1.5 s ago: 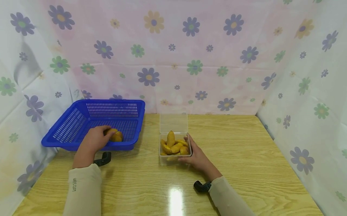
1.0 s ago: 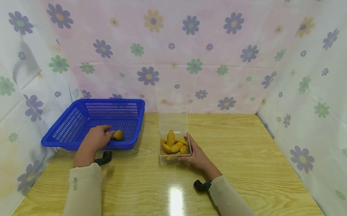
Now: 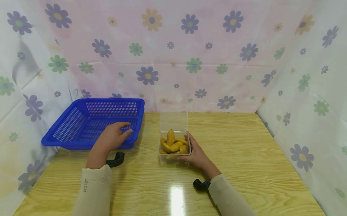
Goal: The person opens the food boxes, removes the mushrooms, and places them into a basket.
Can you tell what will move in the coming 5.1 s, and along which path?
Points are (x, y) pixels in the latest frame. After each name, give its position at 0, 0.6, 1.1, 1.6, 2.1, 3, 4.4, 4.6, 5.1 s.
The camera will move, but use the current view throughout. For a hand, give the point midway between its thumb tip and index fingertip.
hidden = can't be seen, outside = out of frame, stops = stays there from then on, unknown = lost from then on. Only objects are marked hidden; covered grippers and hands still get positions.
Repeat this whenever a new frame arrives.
left hand: (129, 128) (140, 131) (149, 134) (159, 139) (167, 144) (173, 149) (172, 140) (172, 138) (170, 136)

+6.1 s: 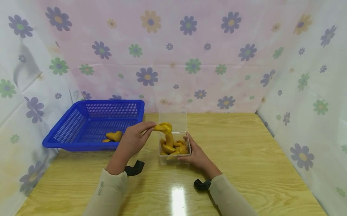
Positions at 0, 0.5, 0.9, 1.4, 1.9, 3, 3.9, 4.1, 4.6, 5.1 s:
yellow mushroom with slender stem: (163, 128) (154, 124) (144, 121) (135, 120) (127, 120) (125, 126) (126, 137) stops
left hand: (151, 128) (141, 124) (131, 121) (121, 119) (113, 120) (115, 126) (120, 131) (121, 130) (125, 130) (132, 130)

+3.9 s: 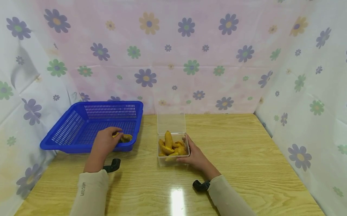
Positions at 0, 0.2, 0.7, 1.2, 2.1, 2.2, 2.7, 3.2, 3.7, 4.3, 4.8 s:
left hand: (119, 132) (119, 131) (124, 131) (131, 131) (146, 136) (147, 137) (154, 140) (161, 145) (165, 149) (166, 152) (167, 152)

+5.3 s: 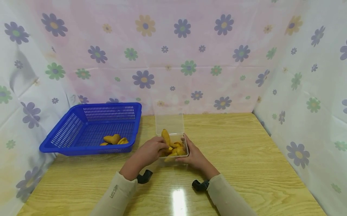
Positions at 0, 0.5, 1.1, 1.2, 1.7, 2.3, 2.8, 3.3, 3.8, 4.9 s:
yellow mushroom with thick stem: (166, 140) (161, 135) (152, 131) (149, 130) (137, 126) (124, 125) (121, 126) (122, 127) (124, 129) (128, 133)
left hand: (163, 151) (159, 145) (149, 139) (147, 138) (135, 135) (123, 134) (120, 133) (122, 134) (122, 134) (135, 134)

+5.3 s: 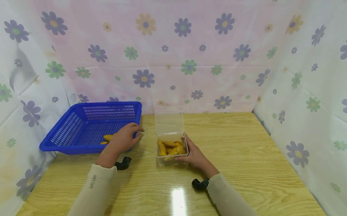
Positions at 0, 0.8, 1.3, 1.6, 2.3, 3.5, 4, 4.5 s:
left hand: (140, 135) (156, 140) (167, 144) (173, 146) (180, 149) (181, 149) (179, 147) (174, 142)

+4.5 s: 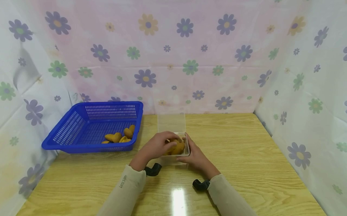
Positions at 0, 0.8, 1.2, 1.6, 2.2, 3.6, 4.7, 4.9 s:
yellow mushroom with broad cap: (177, 146) (166, 136) (159, 131) (151, 129) (137, 126) (117, 132) stops
left hand: (175, 142) (163, 131) (156, 126) (147, 124) (133, 119) (114, 127) (116, 130) (119, 130)

